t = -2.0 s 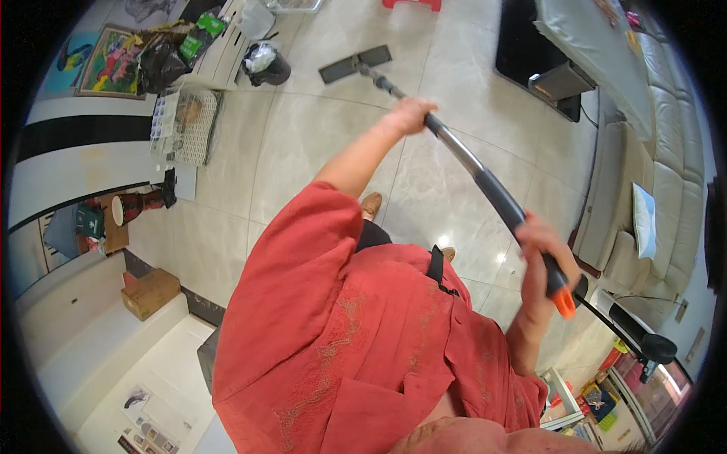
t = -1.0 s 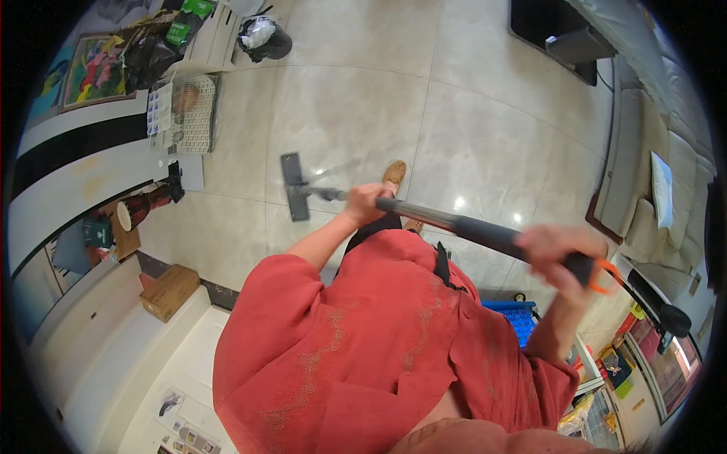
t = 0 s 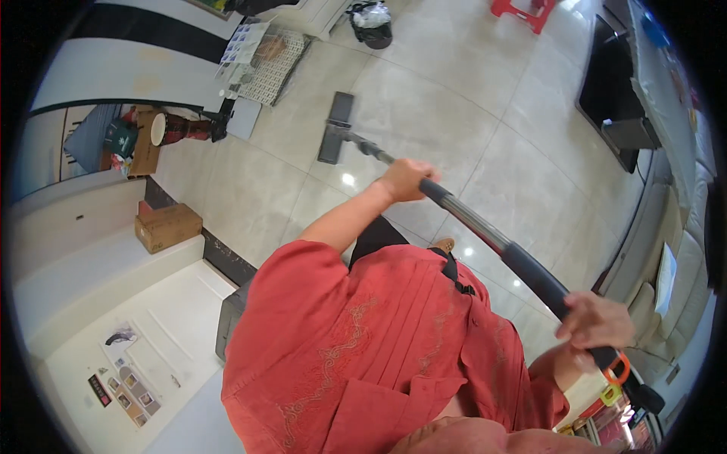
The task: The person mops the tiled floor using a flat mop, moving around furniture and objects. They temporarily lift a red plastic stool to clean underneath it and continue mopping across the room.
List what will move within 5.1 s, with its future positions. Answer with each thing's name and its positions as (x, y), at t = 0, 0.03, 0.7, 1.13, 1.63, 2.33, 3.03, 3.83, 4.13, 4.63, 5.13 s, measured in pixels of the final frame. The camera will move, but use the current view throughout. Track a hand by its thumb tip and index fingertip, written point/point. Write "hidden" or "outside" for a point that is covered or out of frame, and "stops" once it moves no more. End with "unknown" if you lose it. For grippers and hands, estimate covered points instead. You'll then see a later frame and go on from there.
flat mop with gray pole and orange loop: (435, 193) (412, 182) (370, 127) (273, 165) (292, 200) (181, 200) (186, 205) (155, 236) (148, 190) (147, 178) (148, 177)
left hand: (435, 183)/(427, 182) (418, 176)/(411, 175) (401, 138)/(393, 140) (311, 168)/(308, 167) (323, 192)/(326, 187) (206, 186)/(207, 188) (227, 204)/(223, 200) (184, 231)/(183, 231) (174, 182)/(175, 182) (170, 166)/(168, 168) (172, 161)/(177, 169)
right hand: (570, 357)/(576, 343) (556, 340)/(561, 325) (584, 245)/(599, 231) (297, 181)/(299, 176) (316, 273)/(322, 255) (115, 203)/(117, 193) (146, 185)/(145, 183) (129, 222)/(127, 222) (103, 174)/(106, 171) (124, 173)/(124, 171) (63, 156)/(70, 149)

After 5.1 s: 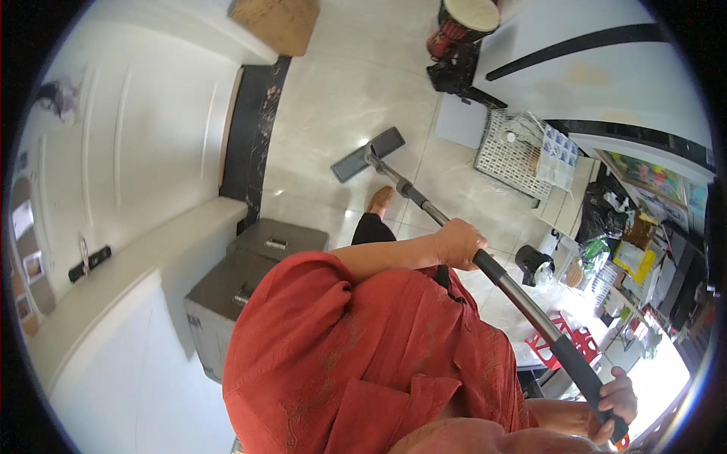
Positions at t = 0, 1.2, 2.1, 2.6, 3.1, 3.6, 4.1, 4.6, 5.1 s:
flat mop with gray pole and orange loop: (487, 263) (469, 377) (432, 354) (422, 436) (408, 391) (417, 409) (429, 429) (403, 430) (400, 449)
left hand: (486, 258)/(470, 250) (457, 348)/(455, 344) (419, 303)/(421, 302) (417, 417)/(417, 414) (392, 345)/(397, 344) (404, 378)/(407, 379) (424, 401)/(425, 399) (402, 394)/(402, 392) (398, 428)/(397, 424)
right hand: (605, 426)/(608, 409) outside (426, 430)/(429, 430) outside outside/(422, 453) outside outside outside outside

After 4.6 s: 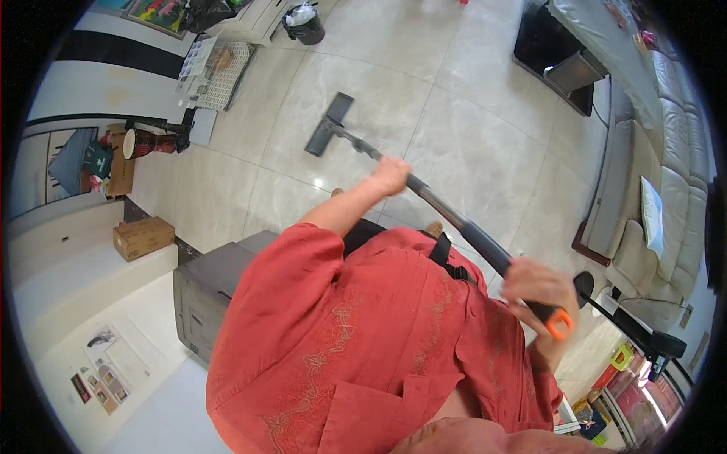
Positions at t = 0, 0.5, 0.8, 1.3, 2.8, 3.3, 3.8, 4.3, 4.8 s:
flat mop with gray pole and orange loop: (417, 185) (463, 203) (329, 182) (478, 192) (561, 226) (557, 200) (610, 204) (591, 204) (621, 284)
left hand: (402, 178)/(403, 177) (456, 199)/(446, 199) (337, 193)/(333, 193) (480, 195)/(472, 196) (533, 219)/(523, 223) (521, 207)/(522, 206) (583, 202)/(584, 201) (564, 192)/(559, 189) (602, 272)/(595, 271)
right hand: (508, 310)/(509, 295) (616, 360)/(619, 348) (441, 222)/(427, 209) (644, 339)/(645, 329) (670, 297)/(671, 293) (668, 251)/(668, 248) (688, 339)/(692, 329) (642, 297)/(646, 288) (668, 369)/(672, 358)

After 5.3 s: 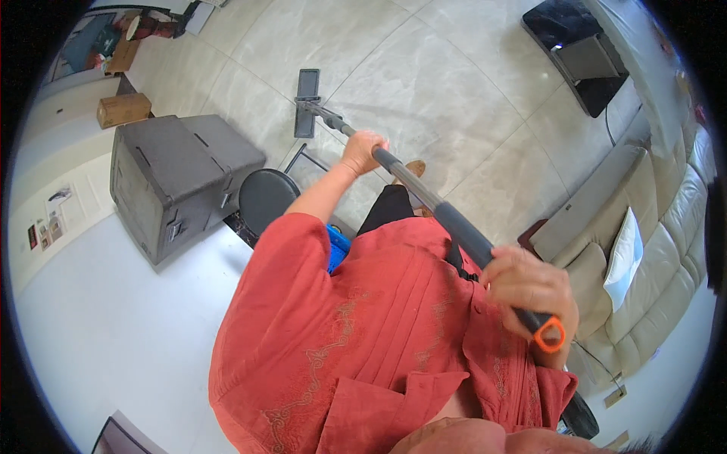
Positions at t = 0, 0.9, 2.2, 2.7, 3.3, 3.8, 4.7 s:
flat mop with gray pole and orange loop: (386, 159) (484, 221) (448, 144) (447, 147) (357, 179) (259, 214) (472, 230)
black round folding stool: (273, 199) (273, 199) (276, 202) (246, 132) (238, 97) stops
left hand: (392, 153)/(384, 155) (482, 202)/(465, 208) (291, 218)/(307, 218) (275, 136)/(284, 135) (390, 168)/(370, 174) (266, 219)/(261, 219) (468, 208)/(463, 206)
right hand: (510, 306)/(504, 304) (648, 407)/(667, 394) unknown

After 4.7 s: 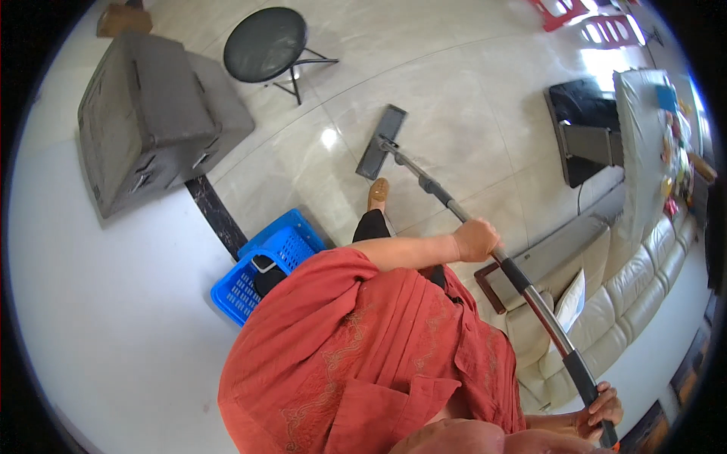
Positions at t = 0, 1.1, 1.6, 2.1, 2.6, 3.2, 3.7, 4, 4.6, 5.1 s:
flat mop with gray pole and orange loop: (512, 274) (509, 358) (418, 285) (503, 352) (551, 277) (509, 369) (492, 336) (483, 395) (504, 384) (505, 378)
left hand: (490, 249)/(486, 246) (493, 333)/(490, 327) (391, 244)/(390, 242) (492, 328)/(490, 325) (538, 247)/(542, 244) (490, 342)/(493, 337) (473, 301)/(475, 299) (464, 368)/(466, 367) (496, 357)/(498, 355) (493, 345)/(496, 345)
right hand: (596, 428)/(592, 423) (521, 451)/(524, 446) (491, 390)/(494, 384) outside (540, 360)/(549, 354) outside (486, 421)/(487, 421) outside (503, 453)/(506, 445) outside

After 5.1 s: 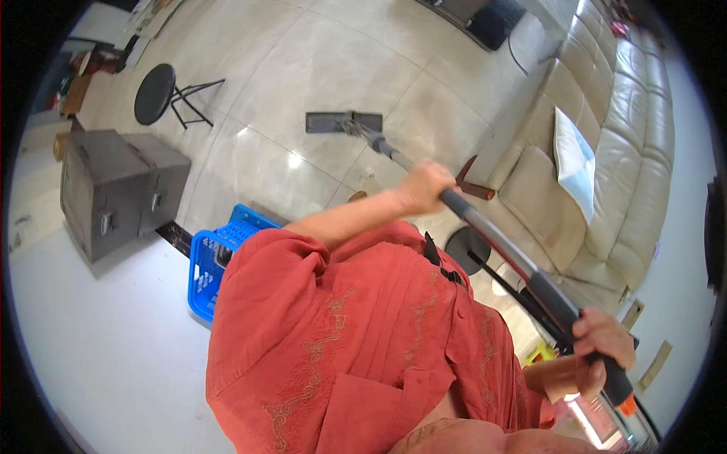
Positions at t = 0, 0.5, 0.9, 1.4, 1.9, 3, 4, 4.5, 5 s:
flat mop with gray pole and orange loop: (456, 203) (459, 178) (479, 254) (333, 213) (482, 291) (514, 359) (511, 363) (500, 329) (504, 332)
left hand: (443, 195)/(448, 192) (444, 148)/(435, 151) (469, 211)/(458, 219) (327, 193)/(323, 187) (478, 268)/(462, 266) (505, 328)/(495, 328) (494, 335)/(493, 335) (504, 322)/(498, 323) (507, 324)/(501, 323)
right hand: (593, 369)/(592, 340) (589, 264)/(582, 246) (611, 367)/(608, 350) (429, 277)/(419, 277) (570, 416)/(575, 405) (558, 430)/(560, 424) (541, 420)/(542, 417) (543, 401)/(552, 390) (530, 315)/(533, 307)

